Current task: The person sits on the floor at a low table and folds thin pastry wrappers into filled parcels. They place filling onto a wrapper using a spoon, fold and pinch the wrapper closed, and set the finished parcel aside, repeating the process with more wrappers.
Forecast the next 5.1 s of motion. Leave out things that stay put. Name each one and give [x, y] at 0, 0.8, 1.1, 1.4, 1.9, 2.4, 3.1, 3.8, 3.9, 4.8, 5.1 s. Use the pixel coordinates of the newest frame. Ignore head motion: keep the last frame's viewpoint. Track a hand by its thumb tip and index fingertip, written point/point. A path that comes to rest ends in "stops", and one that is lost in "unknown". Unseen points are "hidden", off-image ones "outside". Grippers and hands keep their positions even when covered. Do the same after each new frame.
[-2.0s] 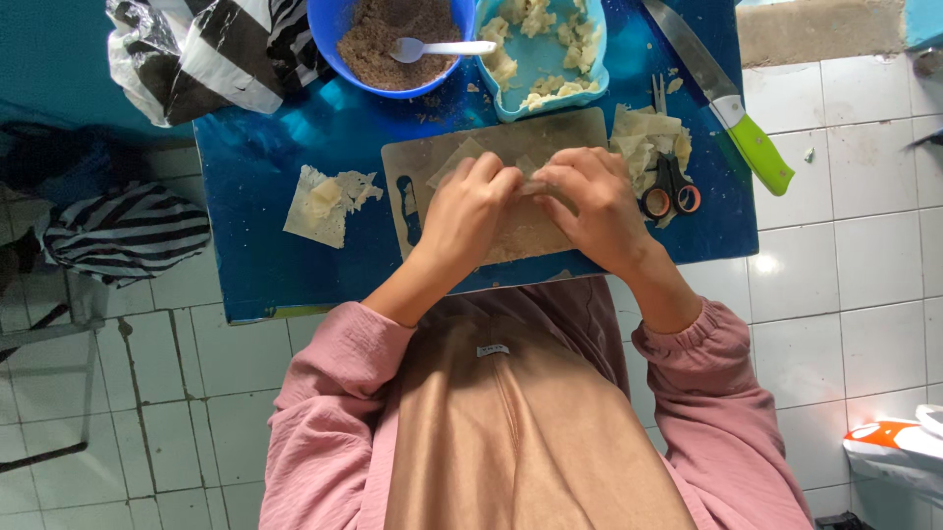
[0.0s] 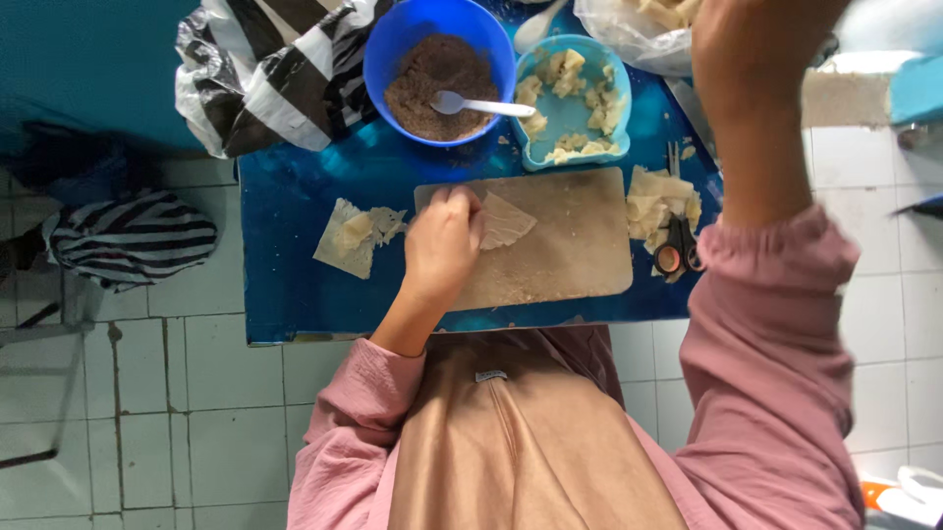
thin triangular pastry wrapper: [501, 221] [514, 209] [509, 219] [510, 225] [512, 235] [512, 235] [527, 232] [513, 233] [510, 233] [526, 232] [524, 232]
small pale pastry piece: [355, 228] [355, 228] [355, 228] [355, 228] [384, 221] [514, 291] hidden hidden hidden hidden hidden
left hand: [483, 215]/[471, 204] [508, 220]/[502, 186] [343, 230]/[317, 217] [336, 237]/[324, 241] [314, 249]/[302, 223] [497, 287]/[502, 277] [512, 239]/[507, 238] [502, 235]/[492, 217] [503, 234]/[487, 218] [503, 236]/[492, 228] [502, 236]/[490, 228]

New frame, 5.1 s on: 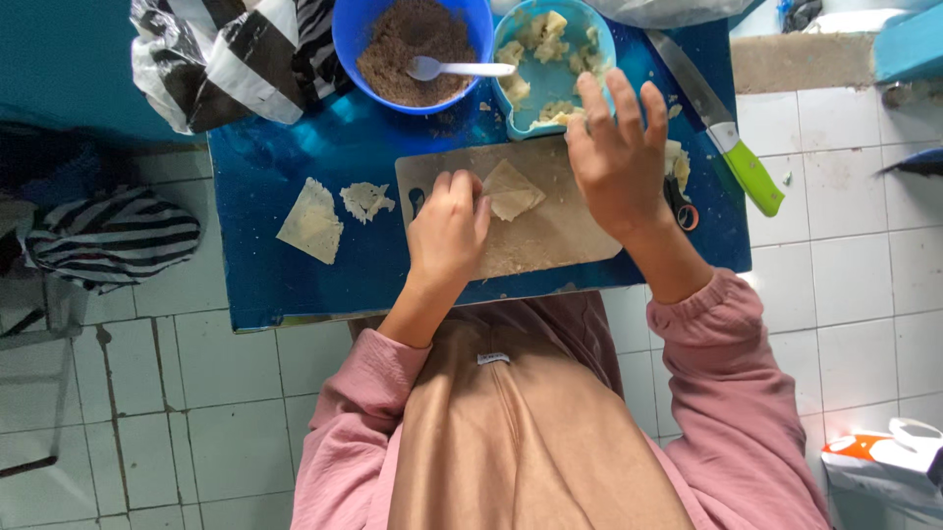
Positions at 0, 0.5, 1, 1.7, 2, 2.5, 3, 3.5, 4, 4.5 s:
white plastic spoon: [460, 69] [460, 69] [460, 69] [460, 69] [460, 69] [460, 69] [460, 69] [460, 69] [460, 69] [449, 41]
left hand: [488, 200]/[476, 192] [487, 200]/[477, 190] [472, 214]/[473, 197] [484, 207]/[473, 194] [480, 199]/[468, 171] [480, 198]/[464, 193] [479, 200]/[460, 200] [484, 201]/[462, 203] [481, 201]/[463, 200] [479, 188]/[472, 176]
right hand: [575, 130]/[574, 114] [557, 70]/[533, 26] [544, 57]/[544, 45] [527, 37]/[513, 40] [536, 58]/[530, 44] [524, 61]/[527, 53] [580, 79]/[562, 70] [541, 200]/[495, 174] [550, 205]/[510, 169] [476, 41]/[461, 14]

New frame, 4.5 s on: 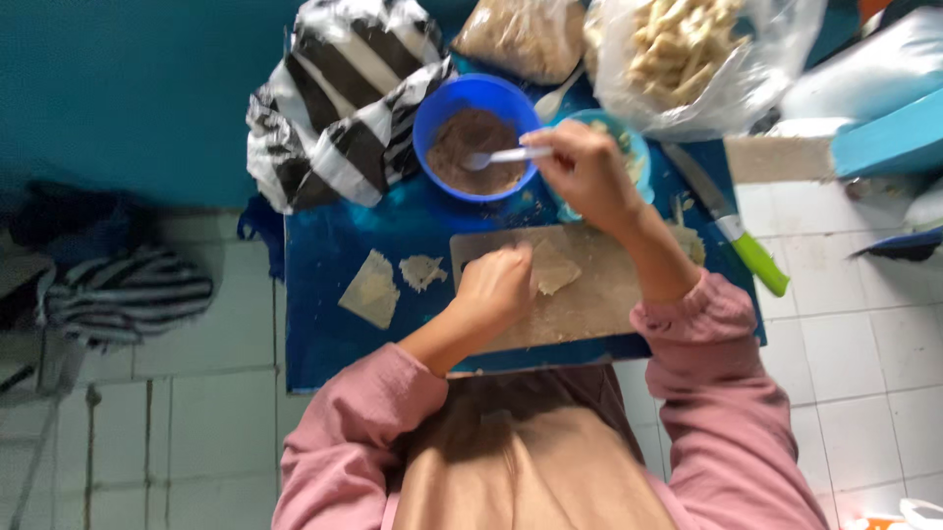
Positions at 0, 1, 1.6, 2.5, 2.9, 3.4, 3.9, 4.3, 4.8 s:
white plastic spoon: [508, 155] [557, 162] [590, 291] [523, 159] stops
left hand: [527, 275]/[520, 263] [531, 282]/[514, 275] [543, 283]/[536, 279] [546, 293]/[542, 286] [552, 287]/[548, 284] [546, 289]/[552, 281] [553, 276]/[545, 273] [540, 283]/[542, 276] [545, 271]/[526, 263]
right hand: [537, 159]/[527, 139] [625, 138]/[604, 145] [628, 324]/[620, 311] [557, 268]/[568, 261] [581, 267]/[580, 258] [573, 299]/[563, 281] [568, 281]/[574, 275] [563, 282]/[563, 273] [565, 278]/[564, 270]

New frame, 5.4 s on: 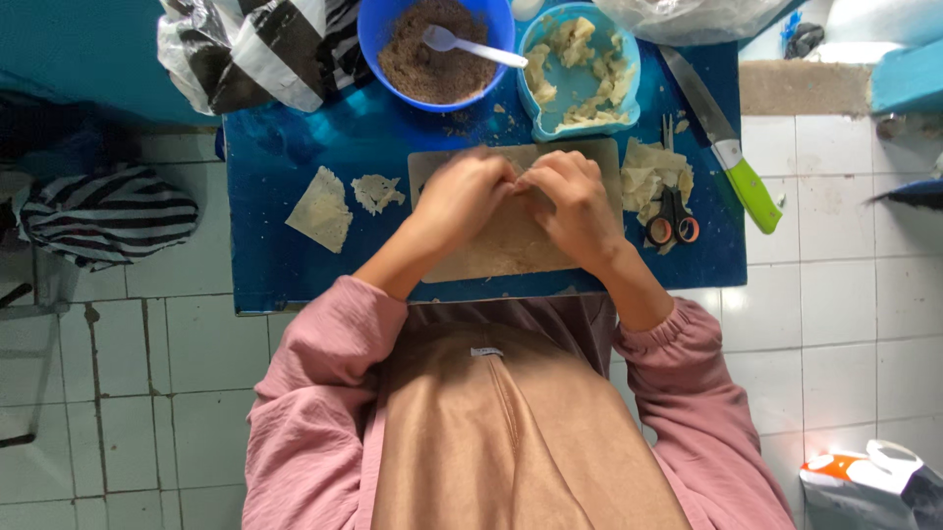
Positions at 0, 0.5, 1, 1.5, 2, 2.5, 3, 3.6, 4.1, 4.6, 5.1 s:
thin triangular pastry wrapper: [517, 180] [517, 172] [513, 142] [516, 125] hidden hidden hidden hidden hidden hidden hidden
thin triangular pastry wrapper: [320, 211] [320, 211] [320, 211] [325, 201] [439, 203] [499, 206] [489, 167] [517, 189] [510, 197] [482, 187] [493, 186]
ragged pastry wrapper scrap: [377, 193] [377, 193] [377, 193] [377, 193] [377, 193] [377, 193] [377, 193] [377, 193] [453, 209] [454, 221] [499, 224]
left hand: [509, 188]/[509, 183] [490, 190]/[500, 160] [350, 201]/[329, 171] [321, 200]/[307, 200] [428, 188]/[427, 175] [485, 214]/[477, 184] [493, 199]/[495, 179] [372, 184]/[351, 163] [442, 202]/[433, 181] [446, 216]/[442, 196] [487, 211]/[484, 199]
right hand: [528, 199]/[526, 184] [525, 183]/[517, 170] [522, 151]/[513, 129] [521, 140]/[526, 132] [516, 143]/[542, 91] [523, 180]/[504, 182] [521, 223]/[528, 164] [527, 192]/[535, 161] [527, 212]/[521, 194] [489, 195]/[483, 180] [514, 209]/[517, 197]

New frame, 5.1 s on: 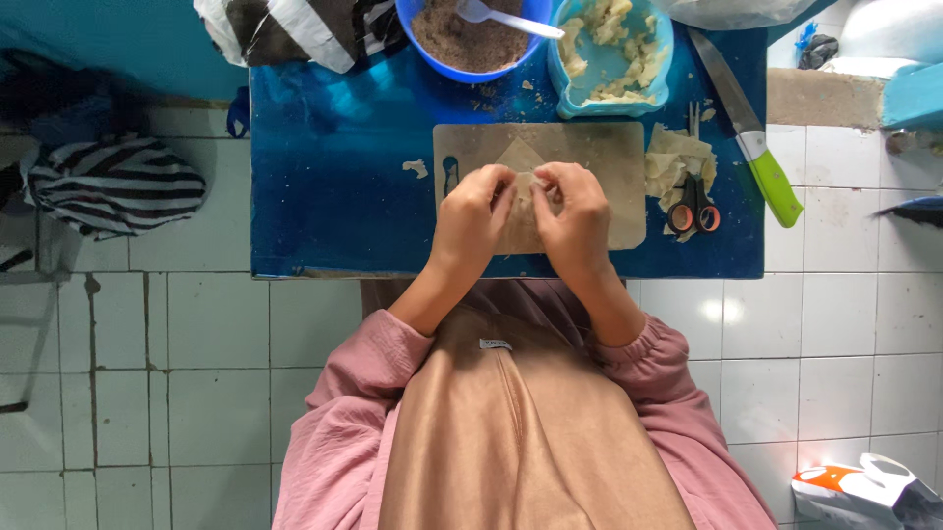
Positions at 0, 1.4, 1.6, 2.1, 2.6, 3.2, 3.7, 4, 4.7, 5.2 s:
ragged pastry wrapper scrap: [522, 202] [524, 182] [524, 182] [524, 182] hidden hidden hidden hidden hidden hidden
left hand: [511, 188]/[508, 175] [516, 182]/[503, 145] [516, 180]/[503, 147] [517, 180]/[503, 145] [516, 179]/[502, 147] [517, 181]/[497, 155] [518, 181]/[489, 165] stops
right hand: [537, 188]/[541, 175] [624, 50]/[599, 16] [609, 65]/[594, 54] [584, 121]/[587, 96] [594, 132]/[582, 116] [578, 145]/[568, 131] [571, 175]/[547, 140] [557, 174]/[523, 140] [578, 116]/[584, 103] [557, 169]/[520, 136]

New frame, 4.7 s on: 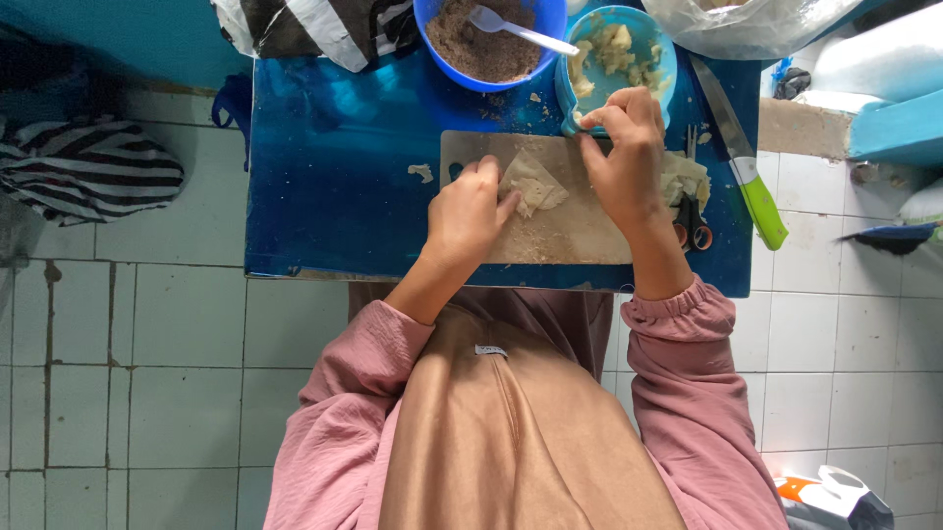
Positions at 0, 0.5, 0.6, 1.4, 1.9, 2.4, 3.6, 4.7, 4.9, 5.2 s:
white plastic spoon: [523, 32] [523, 32] [523, 32] [519, 30] [492, 8] [491, 22] [552, 212] [499, 45] stops
left hand: [518, 193]/[494, 178] [517, 193]/[493, 173] [517, 192]/[493, 172] [518, 195]/[503, 187] [514, 192]/[503, 190] [512, 193]/[503, 191] [506, 191]/[501, 185] [520, 196]/[516, 191] [519, 193]/[515, 188] [517, 194]/[516, 183]
right hand: [581, 135]/[588, 123] [558, 185]/[524, 151] [573, 186]/[546, 151] [563, 34]/outside outside outside [589, 257]/[581, 238] [547, 185]/[556, 183] [560, 176]/[554, 164] [532, 189]/[540, 178]

